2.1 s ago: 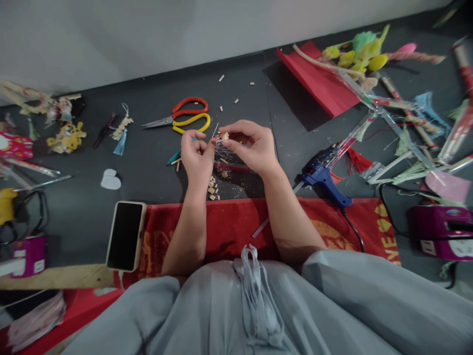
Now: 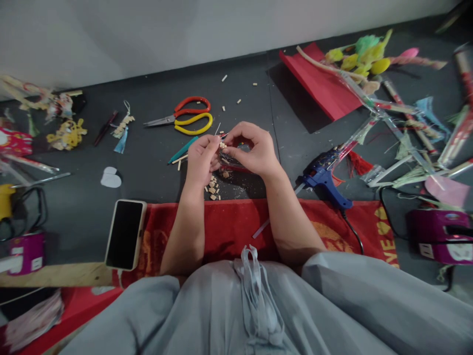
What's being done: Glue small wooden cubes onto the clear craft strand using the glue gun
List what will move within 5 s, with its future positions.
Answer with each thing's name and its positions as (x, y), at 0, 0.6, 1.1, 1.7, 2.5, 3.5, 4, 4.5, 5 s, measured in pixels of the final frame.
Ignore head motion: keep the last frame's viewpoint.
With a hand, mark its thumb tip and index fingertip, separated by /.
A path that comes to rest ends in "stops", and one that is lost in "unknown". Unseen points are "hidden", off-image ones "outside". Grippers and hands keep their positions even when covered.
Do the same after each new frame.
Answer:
small wooden cube cluster: (222, 145) (226, 142) (225, 139) stops
left hand: (220, 134)/(216, 148) (216, 133)/(218, 149) (229, 145)/(223, 144) (229, 142)/(225, 142) (226, 140)/(224, 136) (225, 143)/(227, 131) (226, 141)/(227, 133) (225, 141)/(225, 134) (230, 142)/(229, 133)
right hand: (221, 148)/(225, 145) (221, 145)/(219, 139) (225, 141)/(221, 137) (227, 137)/(224, 137) (225, 140)/(226, 139) (226, 142)/(228, 134) (226, 144)/(233, 133) (226, 143)/(228, 134) (224, 142)/(229, 138)

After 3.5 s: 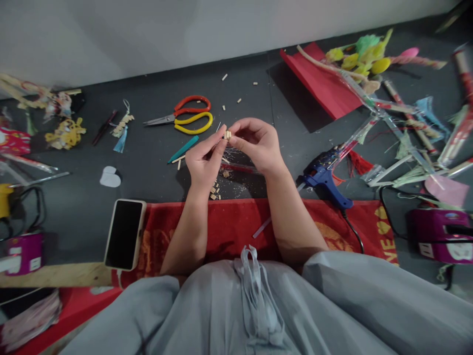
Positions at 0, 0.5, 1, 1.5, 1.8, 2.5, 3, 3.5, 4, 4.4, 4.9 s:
small wooden cube cluster: (227, 135) (228, 136) (228, 137) (226, 137) (222, 135) (222, 134) (223, 137) (227, 139) (229, 140) (227, 139) (207, 126)
left hand: (226, 143)/(228, 131) (227, 140)/(227, 133) (226, 140)/(226, 133) (230, 141)/(229, 132) (221, 132)/(224, 145) (222, 132)/(226, 136) (227, 142)/(225, 133) (229, 144)/(228, 136) (233, 146)/(231, 138) (230, 144)/(228, 131) (211, 130)/(211, 125)
right hand: (227, 141)/(229, 133) (227, 143)/(234, 132) (227, 142)/(229, 133) (224, 141)/(229, 137) (223, 142)/(227, 131) (223, 139)/(220, 133) (228, 135)/(225, 139) (229, 132)/(225, 144) (229, 132)/(229, 145) (243, 112)/(237, 142) (241, 119)/(252, 143)

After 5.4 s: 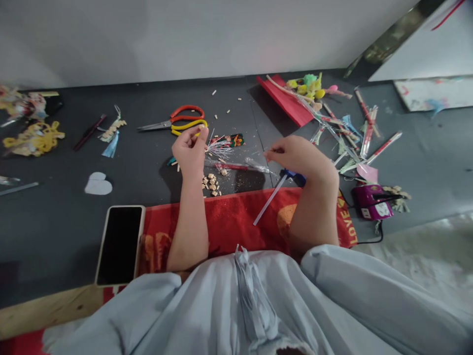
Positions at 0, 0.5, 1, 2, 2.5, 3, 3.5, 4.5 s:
small wooden cube cluster: (201, 128) (214, 133) (214, 133) (209, 128) (207, 130) (205, 130) (208, 129) (210, 129)
blue hot glue gun: (293, 176) (293, 176) (297, 165) (310, 112) (260, 116) (255, 124) (252, 124) (250, 126)
left hand: (206, 126)/(204, 127) (222, 134)/(218, 134) (222, 134)/(220, 130) (208, 125)/(214, 129) (205, 125)/(208, 128) (199, 124)/(207, 128) (204, 128)/(208, 127) (207, 127)/(209, 129)
right hand: (267, 155)/(270, 164) (297, 173)/(305, 160) (298, 176)/(304, 170) (293, 132)/(287, 135) (259, 129)/(254, 143) (255, 136)/(249, 149) (252, 138)/(247, 151) (252, 140)/(248, 155)

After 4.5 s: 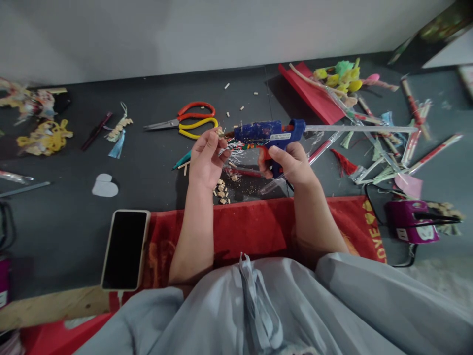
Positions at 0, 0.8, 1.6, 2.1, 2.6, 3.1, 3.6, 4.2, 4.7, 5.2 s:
small wooden cube cluster: (220, 131) (221, 130) (221, 131) (220, 130) (221, 131) (221, 131) (222, 131) (223, 131) (217, 130) (204, 126)
blue hot glue gun: (270, 133) (271, 132) (271, 132) (271, 132) (274, 131) (275, 132) (277, 131) (279, 131) (319, 138) (306, 160)
left hand: (217, 128)/(219, 131) (219, 130)/(218, 130) (218, 128)/(218, 130) (218, 129)/(218, 130) (218, 128)/(219, 129) (219, 129)/(219, 129) (221, 129)/(219, 129) (220, 131)/(218, 130) (214, 128)/(214, 129) (199, 122)/(202, 125)
right hand: (269, 147)/(263, 163) (271, 147)/(266, 164) (271, 146)/(267, 163) (271, 147)/(266, 161) (273, 146)/(267, 162) (273, 146)/(268, 163) (274, 145)/(270, 161) (277, 145)/(272, 161) (315, 154)/(314, 143) (323, 160)/(318, 142)

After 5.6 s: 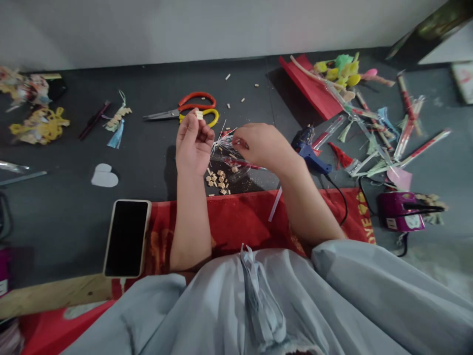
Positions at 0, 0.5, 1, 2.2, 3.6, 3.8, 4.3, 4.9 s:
small wooden cube cluster: (198, 114) (199, 115) (199, 115) (217, 118) (229, 124) stops
left hand: (193, 114)/(197, 113) (193, 112)/(198, 114) (194, 112)/(199, 114) (211, 119)/(214, 117) (227, 126)/(224, 122) (229, 124)/(227, 117) (232, 126)/(231, 121) (233, 126)/(231, 123)
right hand: (241, 144)/(235, 148) (222, 142)/(220, 145) (220, 139)/(217, 141) (231, 123)/(234, 126) (227, 127)/(232, 129) (232, 123)/(236, 126) stops

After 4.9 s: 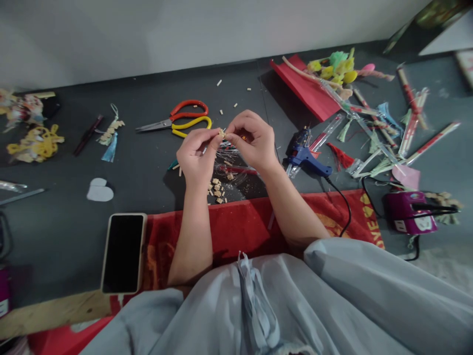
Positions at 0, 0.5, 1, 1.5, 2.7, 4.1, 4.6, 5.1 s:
small wooden cube cluster: (222, 133) (222, 134) (222, 134) (221, 134) (216, 133) (218, 132) (215, 131) (212, 132)
left hand: (223, 136)/(221, 132) (220, 134)/(219, 132) (219, 133)/(218, 132) (220, 136)/(219, 131) (212, 129)/(214, 133) stops
right hand: (222, 137)/(226, 138) (221, 138)/(227, 137) (222, 133)/(225, 136) (221, 135)/(225, 137) (222, 131)/(224, 135) (213, 143)/(218, 144) (263, 102)/(262, 112) (275, 99)/(279, 122)

